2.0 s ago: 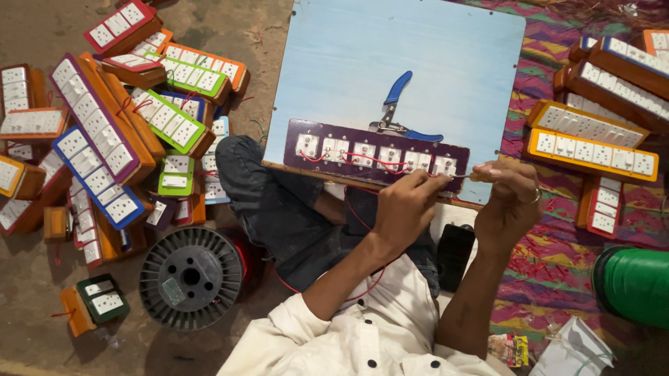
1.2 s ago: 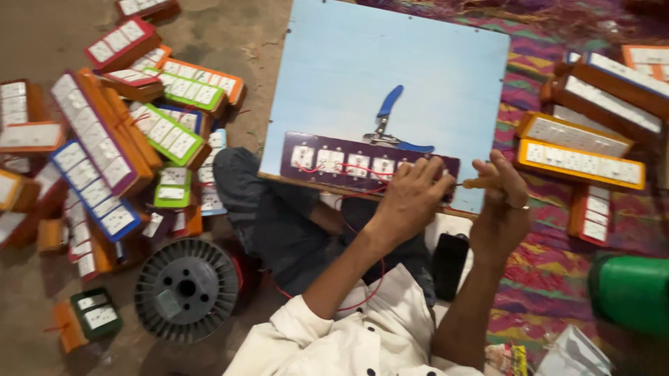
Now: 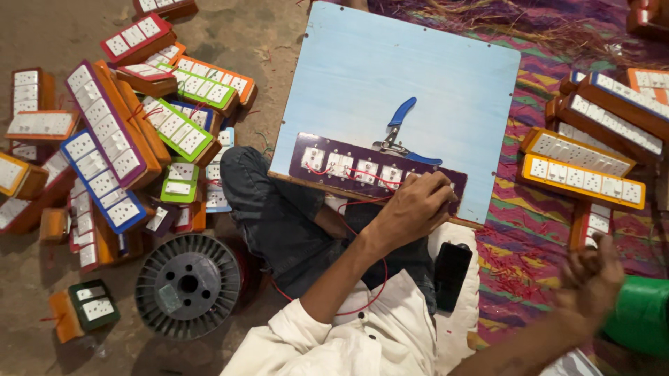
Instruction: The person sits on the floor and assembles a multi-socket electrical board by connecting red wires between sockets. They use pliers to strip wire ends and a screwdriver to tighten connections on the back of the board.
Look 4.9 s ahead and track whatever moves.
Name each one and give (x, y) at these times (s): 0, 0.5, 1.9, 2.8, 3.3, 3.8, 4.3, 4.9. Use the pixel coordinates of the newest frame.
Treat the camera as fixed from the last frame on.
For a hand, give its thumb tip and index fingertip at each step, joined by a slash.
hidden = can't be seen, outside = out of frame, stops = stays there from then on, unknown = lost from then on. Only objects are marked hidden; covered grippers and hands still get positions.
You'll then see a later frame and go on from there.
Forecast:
yellow-handled screwdriver: hidden hidden (523, 174) (477, 198) (476, 200) stops
long red wire: (385, 280) (385, 283) (390, 253) (385, 273) stops
left hand: (450, 212)/(450, 198) (451, 218)/(452, 206) (442, 153)/(464, 121) (461, 207)/(455, 197) (457, 206)/(454, 195) (455, 207)/(458, 193) (443, 207)/(459, 195) (441, 212)/(458, 194)
right hand: (613, 238)/(597, 238) (606, 167)/(605, 164) (512, 142)/(525, 98) (501, 189)/(510, 187) (495, 191)/(504, 195) (492, 194)/(501, 171) (484, 198)/(491, 184) (482, 201)/(491, 183)

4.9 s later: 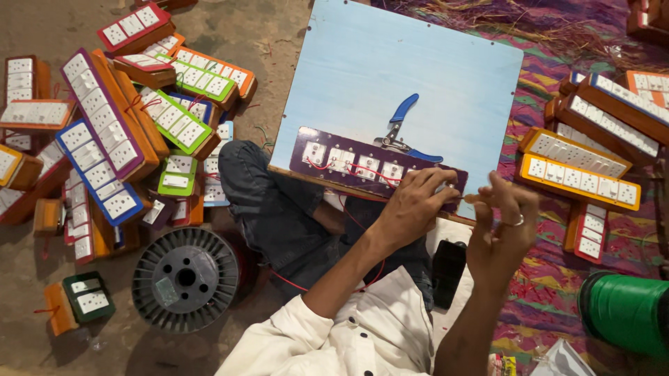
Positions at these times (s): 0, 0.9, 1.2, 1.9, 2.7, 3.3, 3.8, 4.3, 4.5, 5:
yellow-handled screwdriver: (470, 198) (399, 133) (370, 144) stops
blue-handled wire stripper pliers: (398, 137) (398, 137) (394, 131) (464, 214) (394, 219) (415, 235) (454, 232) (477, 226) (475, 228) (485, 213)
long red wire: (382, 269) (382, 272) (377, 274) (366, 261) (365, 264) (375, 272) (387, 264) (389, 267) (388, 266) (395, 266)
left hand: (438, 210)/(455, 192) (451, 212)/(447, 203) (444, 212)/(446, 200) (383, 192)/(380, 182) (392, 190)/(385, 182) (400, 230)/(391, 221) (402, 213)/(394, 210) (455, 202)/(439, 192) (453, 205)/(435, 194) (466, 218)/(428, 205)
right hand: (481, 199)/(491, 181) (390, 148)/(408, 132) (385, 141)/(379, 116) (466, 221)/(443, 222) (383, 227)/(378, 216) (403, 236)/(412, 226) (431, 237)/(443, 222) (463, 230)/(482, 199) (465, 233)/(479, 211) (465, 222)/(468, 216)

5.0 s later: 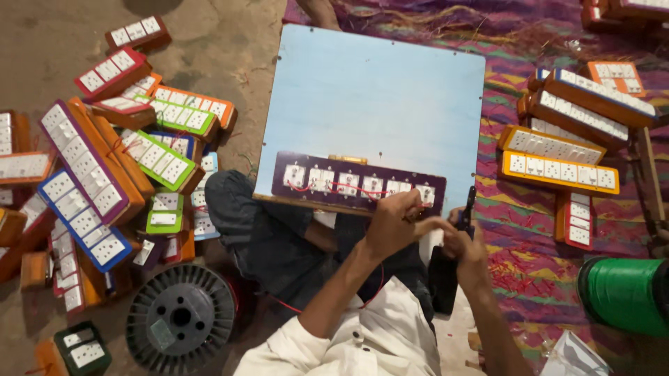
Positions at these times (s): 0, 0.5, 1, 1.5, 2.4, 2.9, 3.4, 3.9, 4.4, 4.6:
yellow-handled screwdriver: (348, 159) (348, 159) (359, 161) (465, 199) (407, 220) (404, 218) (405, 219) (413, 219) (408, 198) (415, 193)
blue-handled wire stripper pliers: (466, 214) (408, 116) (402, 113) stops
long red wire: (382, 278) (375, 277) (368, 278) (365, 273) (370, 279) (368, 279) (368, 280) (365, 281) stops
left hand: (446, 222)/(408, 213) (386, 200)/(372, 195) (382, 201)/(377, 191) (386, 195)/(374, 187) (370, 205)/(371, 194) (372, 206)/(373, 194) (369, 213)/(378, 194) (373, 209)/(386, 194) (375, 209)/(385, 193) (382, 204)/(385, 194)
right hand: (448, 225)/(451, 219) (384, 156)/(393, 129) (368, 158)/(377, 157) (438, 197)/(443, 189) (390, 203)/(394, 196) (388, 197)/(394, 191) (389, 198)/(394, 193) (393, 201)/(399, 196) (404, 204)/(408, 174) (416, 188)/(426, 166)

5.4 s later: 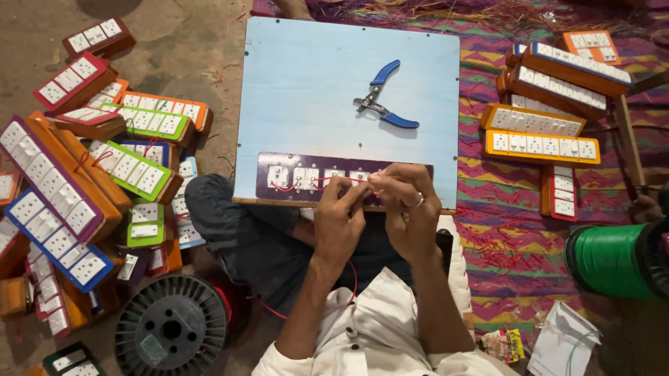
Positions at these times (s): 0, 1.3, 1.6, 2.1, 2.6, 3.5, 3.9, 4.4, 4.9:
yellow-handled screwdriver: (383, 192) (381, 194) (381, 196) (372, 198) (384, 195) (385, 192) (391, 192) (483, 168) (612, 228)
right hand: (382, 185)/(378, 174) (601, 120)/(607, 110) (575, 168)/(585, 147) (369, 195)/(364, 185) (380, 191)/(385, 180) (384, 186)/(382, 171) (384, 198)/(397, 181) (452, 159)/(458, 133) outside

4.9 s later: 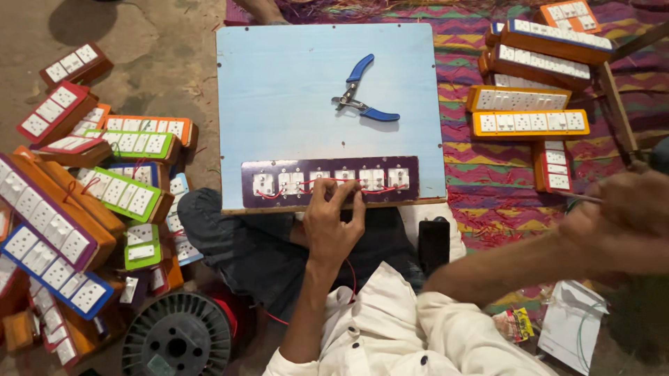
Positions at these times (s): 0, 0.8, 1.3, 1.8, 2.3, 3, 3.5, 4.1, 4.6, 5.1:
yellow-handled screwdriver: (598, 200) (584, 168) (572, 138) hidden hidden (353, 188) (349, 189) (335, 186) (347, 171) (360, 155)
left hand: (360, 194)/(356, 182) (382, 207)/(345, 213) (358, 199)/(348, 196) (357, 200)/(352, 190) (357, 197)/(348, 184) (352, 193)/(342, 184) (353, 193)/(340, 186) (352, 191)/(332, 181) stops
right hand: outside/(659, 153) (470, 161)/(474, 154) (527, 115)/(571, 70) (607, 179)/(617, 169) (573, 176)/(531, 197) (398, 157)/(382, 189) (384, 168)/(366, 183) (359, 161)/(377, 182) (351, 191)/(370, 198) (338, 177)/(380, 195)

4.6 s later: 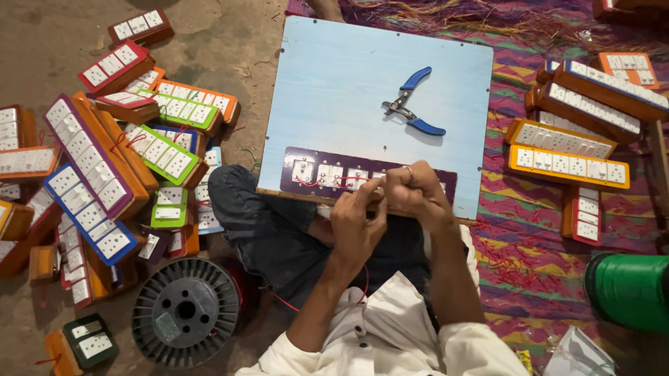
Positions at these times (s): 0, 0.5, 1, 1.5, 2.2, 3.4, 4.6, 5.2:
yellow-handled screwdriver: (399, 170) (416, 157) (434, 142) (355, 154) stops
blue-handled wire stripper pliers: (407, 107) (407, 107) (407, 107) (420, 111) (370, 236) (378, 234) (411, 205) (422, 207)
long red wire: (367, 280) (366, 277) (363, 283) (363, 276) (337, 278) (353, 275) (362, 268) (360, 270)
left hand: (386, 200)/(382, 179) (385, 196)/(377, 179) (388, 194)/(377, 188) (377, 198)/(364, 192) (350, 196)/(345, 189) (363, 214)/(359, 202) (383, 181)/(375, 176) (393, 189)/(376, 187)
right hand: (399, 190)/(411, 202) (384, 175)/(420, 201) (411, 116)/(416, 127) (419, 153)/(440, 88) (371, 241)/(359, 243) (364, 233)/(374, 214) (396, 214)/(428, 184) (415, 217)/(434, 193)

